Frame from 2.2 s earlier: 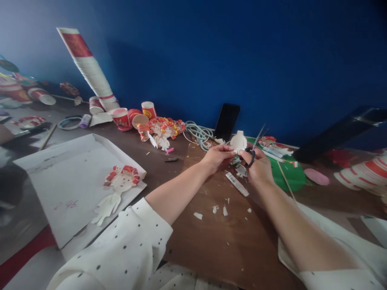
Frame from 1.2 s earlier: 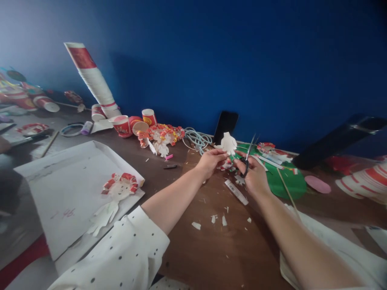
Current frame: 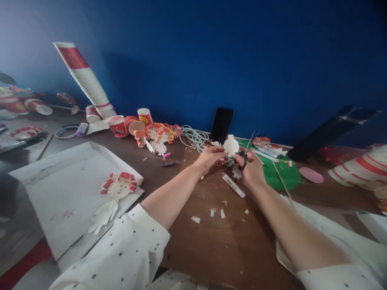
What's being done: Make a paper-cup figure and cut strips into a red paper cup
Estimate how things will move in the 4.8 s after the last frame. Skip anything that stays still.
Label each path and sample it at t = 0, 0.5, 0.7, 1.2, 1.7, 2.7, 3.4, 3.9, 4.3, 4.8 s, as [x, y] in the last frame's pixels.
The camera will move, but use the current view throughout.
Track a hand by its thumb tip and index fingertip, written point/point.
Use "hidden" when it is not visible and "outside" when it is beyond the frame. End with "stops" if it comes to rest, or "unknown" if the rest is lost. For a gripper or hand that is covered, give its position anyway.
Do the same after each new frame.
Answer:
white paper figure body cutout: [231, 146] [224, 141] [223, 140] [222, 142] [222, 142] [219, 155] [213, 177] stops
black-handled scissors: [246, 153] [241, 154] [243, 153] [245, 159] [257, 146] [271, 176] [270, 178] stops
black and silver pen: hidden hidden hidden hidden hidden [257, 169] [256, 163] [261, 159] [267, 154] [243, 151]
left hand: [229, 154]/[226, 150] [224, 147]/[220, 149] [223, 147]/[220, 147] [223, 148]/[220, 149] [220, 148]/[220, 149] [214, 161]/[212, 165] [207, 180]/[206, 173] [207, 179]/[206, 172] [224, 187]/[221, 187] [206, 148]/[206, 149]
right hand: [233, 154]/[236, 150] [229, 155]/[232, 149] [231, 154]/[238, 151] [233, 158]/[240, 154] [252, 151]/[257, 146] [273, 175]/[269, 173] [256, 168]/[258, 165] unknown

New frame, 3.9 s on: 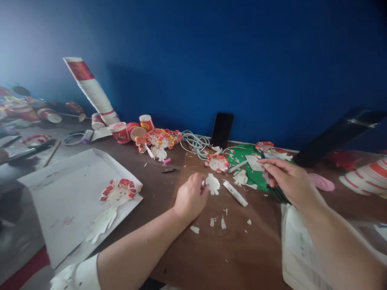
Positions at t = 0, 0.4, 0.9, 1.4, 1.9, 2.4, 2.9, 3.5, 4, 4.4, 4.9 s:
black and silver pen: [263, 166] [268, 161] [244, 157] [239, 163] [235, 164] [235, 164] [234, 164] [237, 161] [235, 167] [234, 168] [232, 171]
left hand: [207, 187]/[206, 179] [224, 196]/[222, 195] [206, 154]/[206, 155] [222, 183]/[220, 185] [215, 196]/[213, 197] [214, 197]/[214, 196] [209, 195]/[212, 192] [213, 199]/[214, 195] [211, 199]/[215, 191] stops

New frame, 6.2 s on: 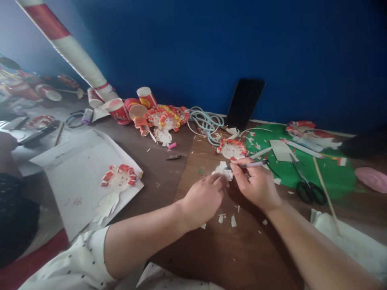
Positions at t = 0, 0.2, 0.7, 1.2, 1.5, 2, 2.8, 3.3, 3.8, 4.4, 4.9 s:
black and silver pen: [250, 164] [249, 164] [248, 165] [248, 165] [248, 164] [247, 165] [261, 168] [261, 166] [248, 166] [256, 168] [302, 153]
right hand: [233, 166]/[232, 166] [233, 166]/[233, 166] [232, 166]/[232, 166] [232, 166]/[232, 167] [232, 166]/[231, 167] [231, 167]/[230, 166] [240, 165]/[239, 162] [241, 164]/[240, 162] [233, 165]/[231, 161] [248, 158]/[242, 149] [303, 157]/[294, 143]

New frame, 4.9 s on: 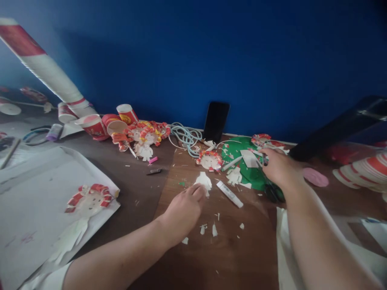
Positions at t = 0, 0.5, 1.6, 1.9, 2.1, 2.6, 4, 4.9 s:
black and silver pen: [264, 160] hidden [255, 166] stops
white marker with green end: [232, 164] [229, 167] [221, 171] [226, 169] [220, 171] [215, 174] [217, 173] [222, 158]
left hand: [198, 203]/[206, 196] [196, 204]/[205, 196] [198, 204]/[203, 198] [196, 204]/[203, 196] [197, 204]/[202, 197] [196, 203]/[202, 198] [197, 202]/[202, 197] [201, 193]/[203, 192]
right hand: [265, 163]/[258, 152] [242, 165]/[234, 162] [212, 175]/[211, 173] [215, 172]/[214, 172] [212, 174]/[210, 172] [207, 175]/[207, 174] [208, 173]/[207, 172] [213, 158]/[211, 157]

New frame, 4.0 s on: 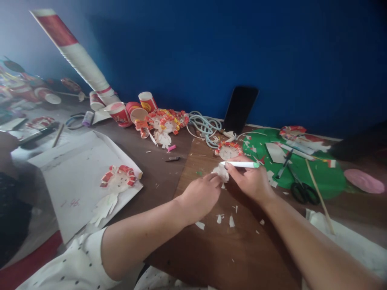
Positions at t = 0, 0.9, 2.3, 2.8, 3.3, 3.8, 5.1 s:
white paper figure body cutout: [221, 173] [225, 167] [228, 158] stops
white marker with green end: [241, 164] [244, 148] [244, 152] stops
left hand: [215, 192]/[220, 188] [219, 184]/[221, 183] [223, 174]/[225, 173] stops
right hand: [229, 165]/[228, 163] [234, 149]/[231, 148] [234, 152]/[232, 152] stops

